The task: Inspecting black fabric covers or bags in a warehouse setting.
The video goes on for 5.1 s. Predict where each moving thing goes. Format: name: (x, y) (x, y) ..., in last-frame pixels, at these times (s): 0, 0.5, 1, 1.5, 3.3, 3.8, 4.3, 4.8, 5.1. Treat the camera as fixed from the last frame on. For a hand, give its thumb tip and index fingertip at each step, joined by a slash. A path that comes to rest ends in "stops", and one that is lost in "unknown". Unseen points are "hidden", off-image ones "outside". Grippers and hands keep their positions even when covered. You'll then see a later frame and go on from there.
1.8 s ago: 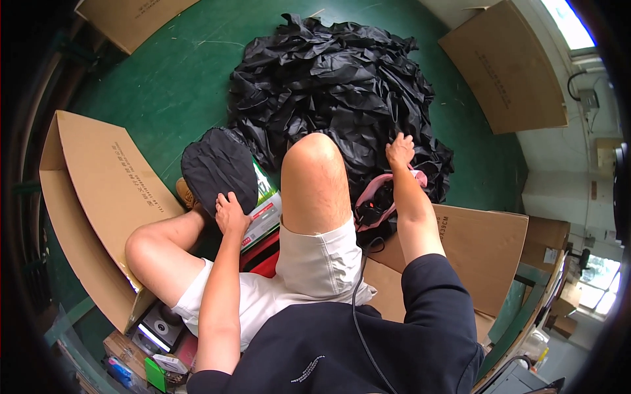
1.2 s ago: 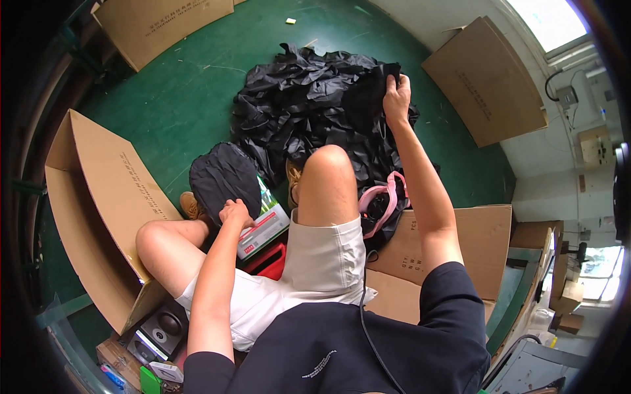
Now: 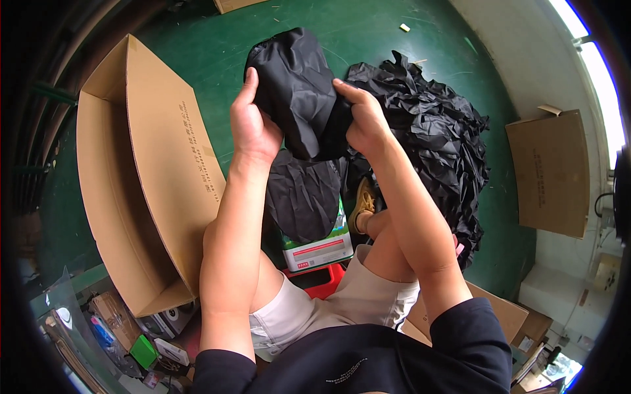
black fabric cover: (298, 94) (313, 101) (314, 98) (300, 91) (332, 134) (328, 115) (312, 115) (320, 146) (315, 151)
left hand: (253, 67)/(278, 58) (242, 84)/(262, 72) (236, 82)/(252, 74) (214, 75)/(229, 60) (298, 134)/(313, 125) (265, 100)/(269, 96) (245, 81)/(268, 83) (282, 98)/(295, 113) (293, 105)/(301, 121)
right hand: (337, 83)/(320, 83) (368, 76)/(348, 73) (387, 69)/(371, 64) (381, 77)/(365, 74) (353, 91)/(343, 99) (390, 69)/(380, 73) (375, 92)/(364, 93) (350, 139)/(326, 130) (332, 146)/(319, 144)

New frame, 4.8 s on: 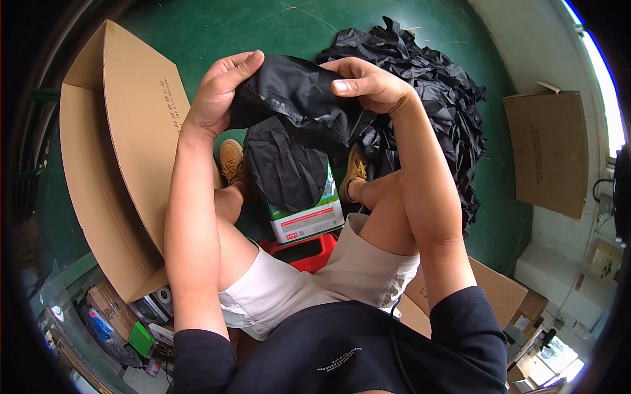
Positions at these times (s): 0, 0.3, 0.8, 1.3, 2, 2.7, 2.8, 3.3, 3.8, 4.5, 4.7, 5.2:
black fabric cover: (301, 100) (295, 107) (300, 104) (309, 77) (304, 57) (316, 66) (304, 65) (295, 71) (291, 80) (270, 71) (288, 143) (289, 166)
left hand: (257, 52)/(272, 68) (269, 58)/(279, 76) (274, 60)/(282, 78) (221, 39)/(245, 42) (212, 52)/(231, 41) (251, 45)/(264, 37) (227, 35)/(244, 27) (261, 47)/(269, 45) (263, 56)/(264, 61) (255, 76)/(260, 83) (260, 134)/(261, 142) (277, 183)/(277, 192)
right hand: (333, 90)/(308, 86) (313, 99)/(300, 100) (327, 73)/(306, 71) (413, 79)/(374, 56) (447, 37)/(369, 10) (396, 25)/(371, 12) (399, 23)/(372, 8) (358, 23)/(325, 28) (314, 50)/(307, 55) (299, 79)/(298, 85) (298, 136)/(300, 137) (310, 180)/(308, 185)

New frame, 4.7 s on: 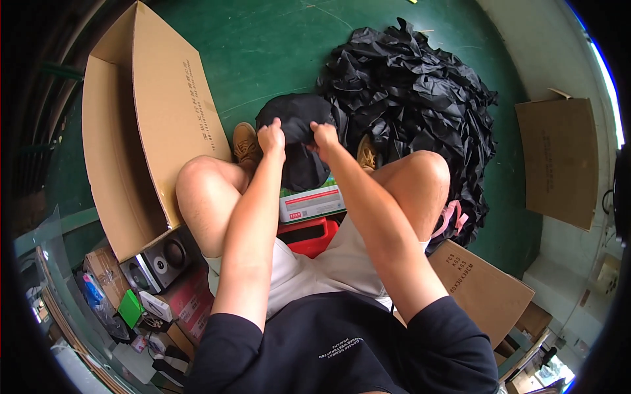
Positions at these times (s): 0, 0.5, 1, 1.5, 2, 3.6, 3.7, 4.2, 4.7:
black fabric cover: (296, 118) (296, 143) (297, 145) (308, 142) (293, 147) stops
black fabric cover: hidden hidden hidden hidden hidden (392, 182) (371, 136) (299, 59) (319, 56)
left hand: (271, 114)/(272, 124) (284, 165)/(283, 175) (286, 176)/(279, 177) (307, 176)/(293, 165) (312, 179)/(306, 169) (337, 132)/(327, 103) (304, 94)/(308, 68) (270, 35)/(283, 36) (327, 47)/(319, 43)
right hand: (307, 119)/(309, 121) (317, 165)/(314, 170) (312, 177)/(316, 177) (294, 174)/(298, 167) (430, 200)/(426, 203) (457, 168)/(440, 165) (461, 108)/(421, 85) (350, 65)/(359, 21) (321, 63)/(319, 55)

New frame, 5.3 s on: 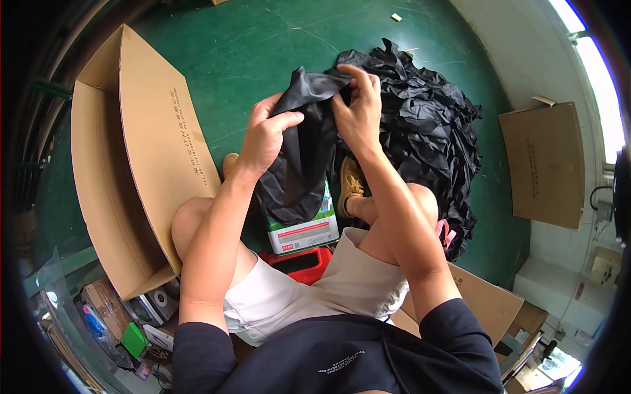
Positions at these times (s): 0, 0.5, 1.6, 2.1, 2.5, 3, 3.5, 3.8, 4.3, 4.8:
black fabric cover: (311, 123) (307, 107) (309, 133) (290, 130) (293, 122) (312, 111) (298, 127) (293, 125) (295, 136) (289, 127)
left hand: (297, 109)/(307, 101) (283, 96)/(281, 88) (252, 84)/(276, 99) (236, 77)/(267, 90) (252, 82)/(275, 103) (242, 70)/(261, 89) (244, 68)/(255, 90) (250, 72)/(256, 99) (259, 76)/(255, 107) (249, 71)/(251, 99)
right hand: (339, 91)/(350, 75) (339, 87)/(339, 83) (363, 85)/(359, 97) (352, 127)/(344, 109) (345, 100)/(342, 99) (394, 83)/(387, 70) (349, 138)/(336, 123) (335, 133)/(325, 116) (336, 163)/(324, 145) (319, 137)/(310, 123)

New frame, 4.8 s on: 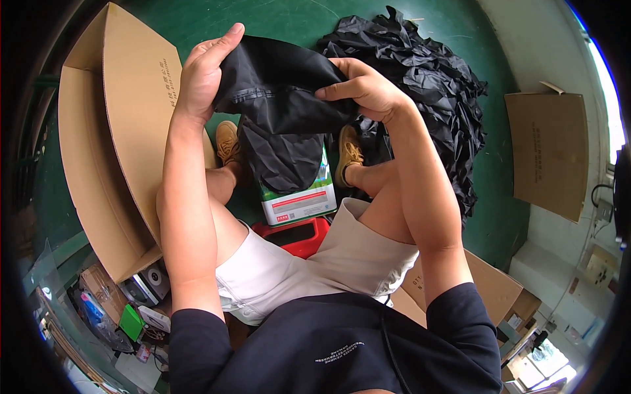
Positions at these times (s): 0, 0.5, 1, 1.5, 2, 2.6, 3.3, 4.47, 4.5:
black fabric cover: (281, 87) (281, 99) (296, 81) (306, 93) (304, 81) (304, 73) (313, 69) (301, 66) (301, 67)
left hand: (237, 27)/(239, 57) (233, 26)/(246, 47) (234, 26)/(252, 44) (267, 125)/(272, 95) (201, 73)/(236, 55) (201, 35)/(224, 19) (267, 38)/(272, 33) (251, 40)/(253, 38) (251, 40)/(254, 38)
right hand: (316, 97)/(306, 83) (316, 113)/(298, 103) (345, 76)/(331, 68) (368, 85)/(356, 60) (413, 64)/(381, 33) (398, 28)/outside (382, 27)/(364, 9) (344, 35)/(343, 16) (345, 36)/(344, 16)

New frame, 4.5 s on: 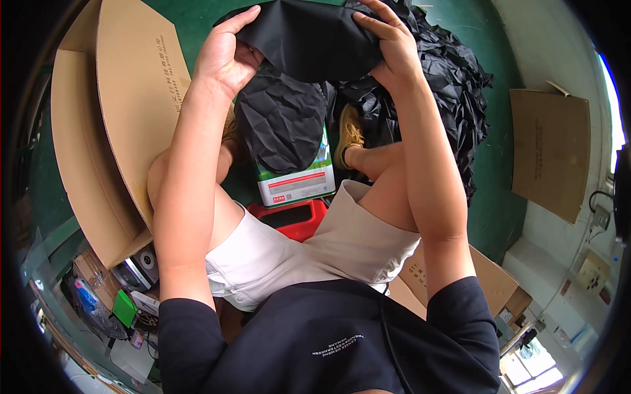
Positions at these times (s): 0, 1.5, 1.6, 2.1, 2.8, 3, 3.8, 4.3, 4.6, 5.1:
black fabric cover: (308, 40) (284, 105) (282, 107) (288, 106) (283, 122) (284, 121) (286, 120) (287, 107) stops
left hand: (255, 10)/(258, 9) (258, 95)/(253, 102) (254, 102)/(250, 109) (258, 109)/(259, 114) (251, 138)/(253, 144) (257, 136)/(250, 142) (259, 139)/(235, 140) (295, 146)/(271, 123) (296, 149)/(271, 127) (278, 168)/(267, 149)
right hand: (357, 11)/outside (310, 115)/(309, 111) (306, 122)/(304, 117) (311, 125)/(314, 112) (303, 141)/(301, 139) (302, 143)/(304, 138) (304, 151)/(309, 150) (316, 116)/(328, 122) (405, 50)/(403, 52) (383, 152)/(385, 158)

